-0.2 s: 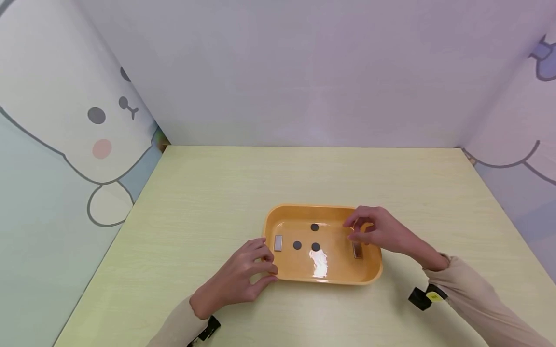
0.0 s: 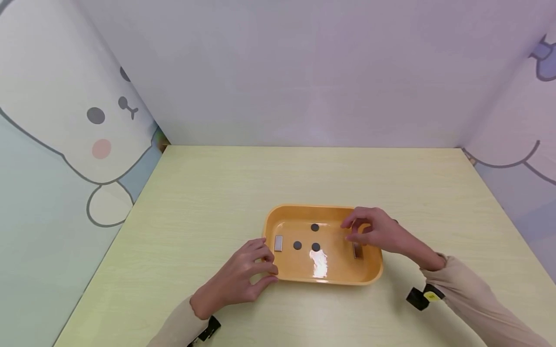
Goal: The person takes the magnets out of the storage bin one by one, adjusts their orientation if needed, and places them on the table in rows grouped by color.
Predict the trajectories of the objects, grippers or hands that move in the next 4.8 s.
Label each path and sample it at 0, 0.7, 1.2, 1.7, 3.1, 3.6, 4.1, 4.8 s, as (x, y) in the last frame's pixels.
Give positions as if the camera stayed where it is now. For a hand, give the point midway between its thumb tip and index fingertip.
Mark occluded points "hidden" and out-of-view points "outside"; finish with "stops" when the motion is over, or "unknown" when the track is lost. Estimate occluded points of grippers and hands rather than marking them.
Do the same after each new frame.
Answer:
round black magnet: (315, 247) (315, 247) (315, 247) (315, 247) (315, 248) (317, 249) (322, 248) (335, 244)
right hand: (348, 238) (337, 242) (331, 244) (323, 247) (312, 254) (315, 255) (319, 257) (331, 252)

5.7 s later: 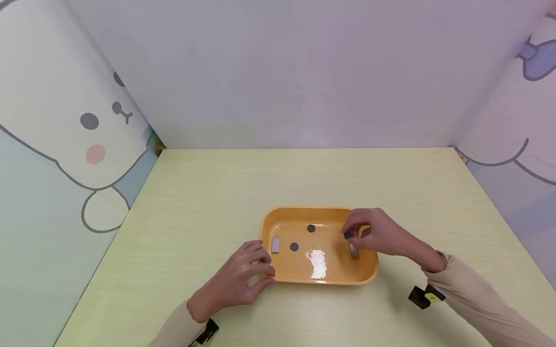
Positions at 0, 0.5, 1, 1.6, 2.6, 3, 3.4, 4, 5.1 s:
round black magnet: (348, 235) (360, 233) (368, 231) (380, 228) (394, 224) (399, 222) (402, 221) stops
right hand: (347, 243) (359, 239) (369, 236) (382, 233) (395, 229) (400, 228) (404, 226) stops

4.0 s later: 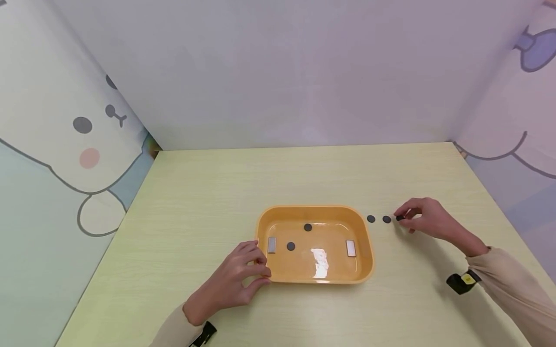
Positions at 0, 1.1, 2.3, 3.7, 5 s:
right hand: (403, 222) (404, 223) (392, 216) (357, 226) (332, 232)

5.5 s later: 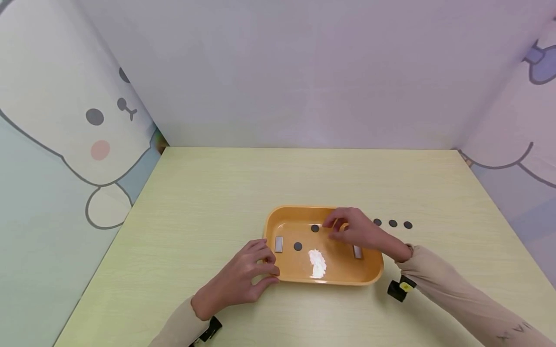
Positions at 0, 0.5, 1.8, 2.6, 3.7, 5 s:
round black magnet: (314, 227) (314, 227) (322, 235) (326, 237) (348, 234) (379, 231)
right hand: (329, 235) (320, 236) (316, 243) (321, 245) (346, 242) (377, 237)

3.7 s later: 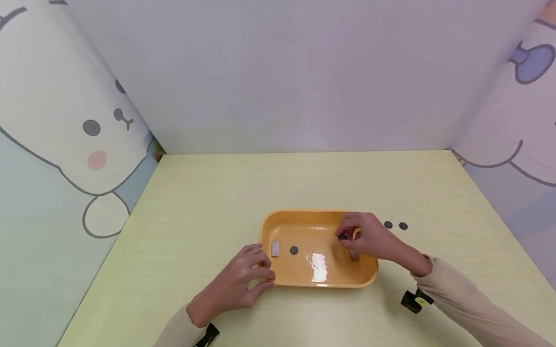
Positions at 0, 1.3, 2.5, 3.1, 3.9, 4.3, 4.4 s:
round black magnet: (342, 236) (372, 231) (397, 228) (406, 227) (417, 221) stops
right hand: (340, 244) (370, 238) (397, 235) (406, 232) (418, 225) stops

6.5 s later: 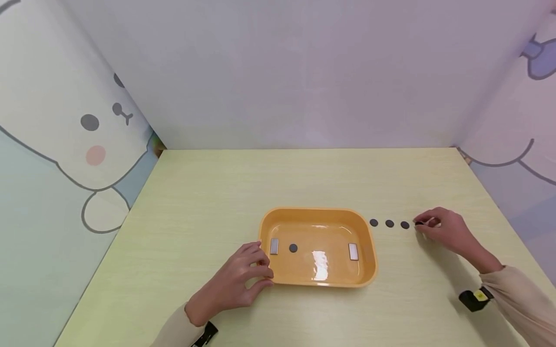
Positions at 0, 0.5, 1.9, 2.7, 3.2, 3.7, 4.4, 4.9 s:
right hand: (420, 227) (420, 221) (394, 221) (379, 226) (366, 229) (350, 233) (332, 236) (319, 238)

